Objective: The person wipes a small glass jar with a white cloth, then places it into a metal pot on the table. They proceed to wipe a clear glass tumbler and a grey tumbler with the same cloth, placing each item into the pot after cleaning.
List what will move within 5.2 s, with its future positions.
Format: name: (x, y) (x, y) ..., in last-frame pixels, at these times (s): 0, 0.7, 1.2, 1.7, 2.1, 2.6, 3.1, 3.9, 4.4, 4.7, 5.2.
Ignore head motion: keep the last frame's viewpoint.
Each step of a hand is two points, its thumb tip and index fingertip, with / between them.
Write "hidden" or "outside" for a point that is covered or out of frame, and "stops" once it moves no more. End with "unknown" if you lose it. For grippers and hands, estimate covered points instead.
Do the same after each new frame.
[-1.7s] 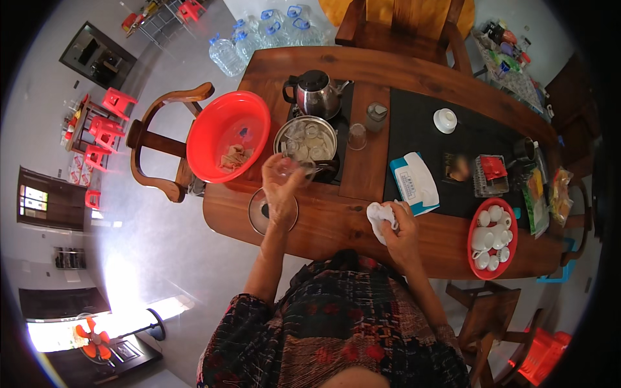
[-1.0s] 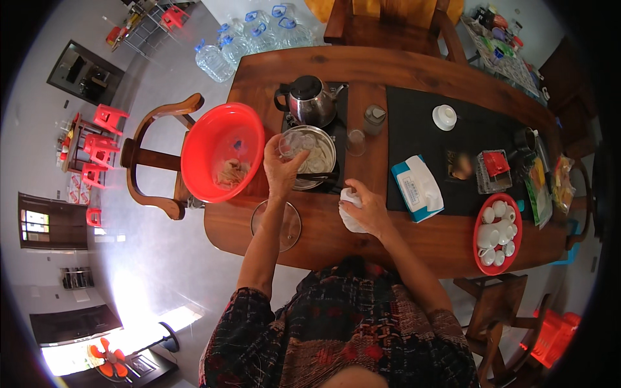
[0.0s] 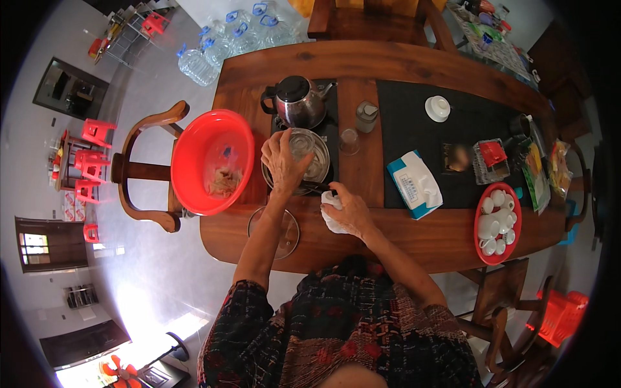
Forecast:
white cloth: (332, 211) (383, 237) (404, 188) (400, 186) (371, 236) (388, 206) (390, 201) (385, 203) (389, 238) (383, 215) (369, 229)
clear glass tumbler: (349, 142) (363, 155) (376, 168) (380, 207) (367, 203) (364, 216) (380, 231) (369, 223) (356, 219) (355, 204) (348, 205)
left hand: (310, 156)/(290, 130) (347, 149)/(347, 133) (379, 181)/(368, 160) (385, 217)/(370, 188) (349, 202)/(373, 197) (362, 205)/(364, 194) (371, 218)/(382, 200) (354, 211)/(369, 193) (345, 212)/(361, 192) (331, 195)/(369, 186) (322, 195)/(367, 191)
right hand: (324, 207)/(331, 186) (381, 227)/(385, 219) (400, 196)/(412, 176) (393, 183)/(390, 177) (372, 238)/(373, 218) (390, 199)/(379, 195) (389, 191)/(386, 177) (382, 207)/(382, 182) (384, 231)/(377, 222) (382, 224)/(387, 208) (378, 235)/(377, 219)

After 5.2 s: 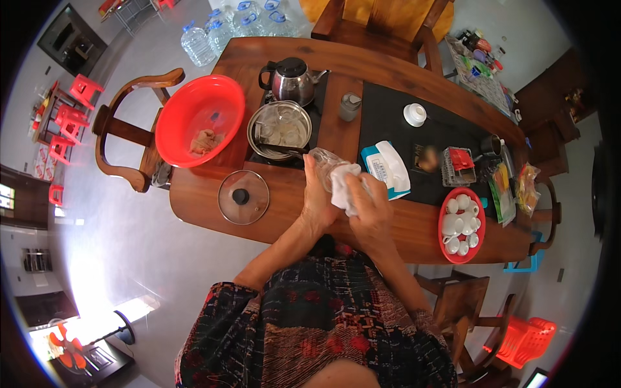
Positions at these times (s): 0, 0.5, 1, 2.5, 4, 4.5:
white cloth: (343, 186) (342, 184) (343, 202) (350, 182) (329, 191) (348, 200)
clear glass tumbler: (326, 166) (326, 161) (318, 159) (334, 186) (309, 169) (318, 173)
left hand: (302, 154)/(344, 159) (311, 156)/(345, 162) (309, 156)/(327, 151) (325, 170)/(343, 164) (315, 165)/(315, 157) (322, 171)/(323, 164)
right hand: (352, 196)/(353, 175) (345, 196)/(347, 169) (343, 212)/(337, 188) (346, 203)/(347, 181) (335, 211)/(336, 187) (349, 207)/(349, 198)

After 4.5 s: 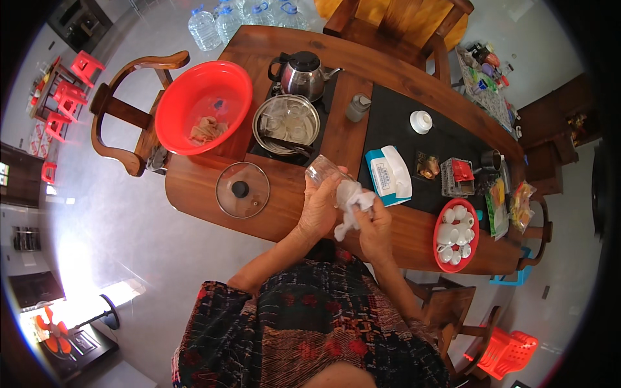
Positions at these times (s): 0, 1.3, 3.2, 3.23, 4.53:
white cloth: (351, 203) (339, 219) (375, 241) (377, 243) (396, 225)
clear glass tumbler: (324, 173) (267, 124) (268, 133) stops
teal and white tissue pack: (388, 176) (388, 176) (387, 177) (386, 177) (391, 97)
left hand: (329, 171)/(330, 164) (277, 125)/(255, 122) (378, 181)/(362, 179) (381, 180)/(364, 181) (388, 102)/(387, 108)
right hand: (353, 210)/(353, 201) (344, 218)/(339, 214) (378, 238)/(374, 232) (381, 240)/(378, 234) (401, 221)/(398, 215)

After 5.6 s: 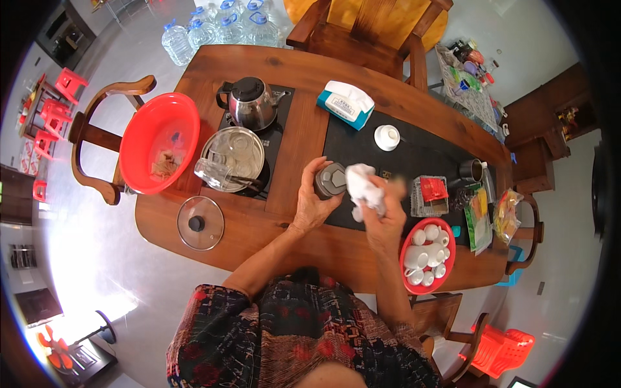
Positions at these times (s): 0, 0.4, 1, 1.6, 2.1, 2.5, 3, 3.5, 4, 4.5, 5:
white cloth: (364, 188) (347, 196) (328, 227) (333, 241) (311, 256) (319, 228) (314, 258) (314, 242) (304, 255) (330, 226) (297, 257)
grey lidded tumbler: (331, 180) (327, 219) (308, 236) (294, 256) (272, 238) (279, 257) (273, 254) (284, 249) (287, 244) (300, 257) (286, 227)
left hand: (344, 192)/(329, 164) (333, 226)/(328, 196) (313, 238)/(310, 210) (311, 264)/(304, 220) (277, 234)/(271, 196) (306, 273)/(286, 215) (298, 270)/(279, 215) (303, 261)/(282, 226) (303, 253)/(290, 224) (299, 251)/(300, 219) (295, 226)/(288, 202)
right hand: (359, 203)/(368, 180) (346, 214)/(346, 192) (329, 236)/(327, 221) (340, 246)/(339, 218) (313, 261)/(317, 245) (315, 239)/(312, 216) (310, 267)/(315, 242) (318, 252)/(317, 233) (308, 267)/(309, 247) (333, 227)/(324, 217) (295, 261)/(305, 247)

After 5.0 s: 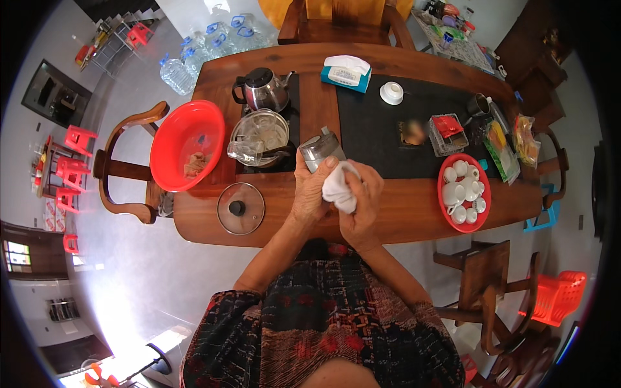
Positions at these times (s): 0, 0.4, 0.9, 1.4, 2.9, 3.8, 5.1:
white cloth: (340, 186) (349, 163) (367, 173) (320, 202) (340, 183) (327, 208) (346, 196)
grey lidded tumbler: (322, 155) (328, 171) (298, 157) (300, 160) (315, 182) hidden (319, 183)
left hand: (330, 159)/(319, 145) (305, 161)/(324, 149) (269, 149)/(291, 143) (272, 150)/(304, 147) (310, 188)/(324, 159) (341, 247)/(348, 197) (335, 194)/(312, 162)
right hand: (339, 193)/(344, 172) (348, 161)/(337, 160) (370, 172)/(372, 159) (324, 209)/(323, 189) (330, 196)/(334, 174) (338, 216)/(322, 218) (349, 198)/(349, 181)

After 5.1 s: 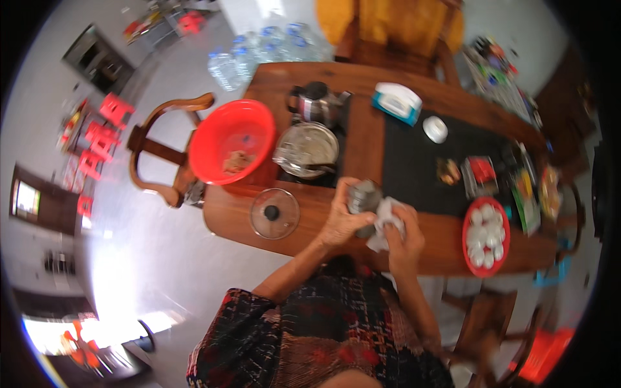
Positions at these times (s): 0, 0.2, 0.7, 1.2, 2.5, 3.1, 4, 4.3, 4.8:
white cloth: (386, 221) (407, 209) (376, 220) (374, 206) (349, 209) (367, 216) (386, 224) (388, 228) (381, 235)
grey lidded tumbler: (364, 205) (382, 215) (358, 205) (353, 212) (335, 212) (345, 189) (298, 184) (285, 197) (226, 201)
left hand: (377, 218)/(360, 184) (391, 233)/(381, 196) (357, 201)/(350, 179) (367, 218)/(349, 184) (324, 210)/(348, 181) (363, 196)/(345, 168) (316, 186)/(288, 175) (301, 197)/(276, 190) (237, 196)/(219, 200)
right hand: (389, 224)/(392, 208) (407, 208)/(407, 195) (379, 220)/(380, 206) (375, 190)/(364, 182) (360, 221)/(351, 207) (378, 217)/(381, 197) (383, 216)/(380, 210) (385, 220)/(382, 214) (378, 227)/(376, 223)

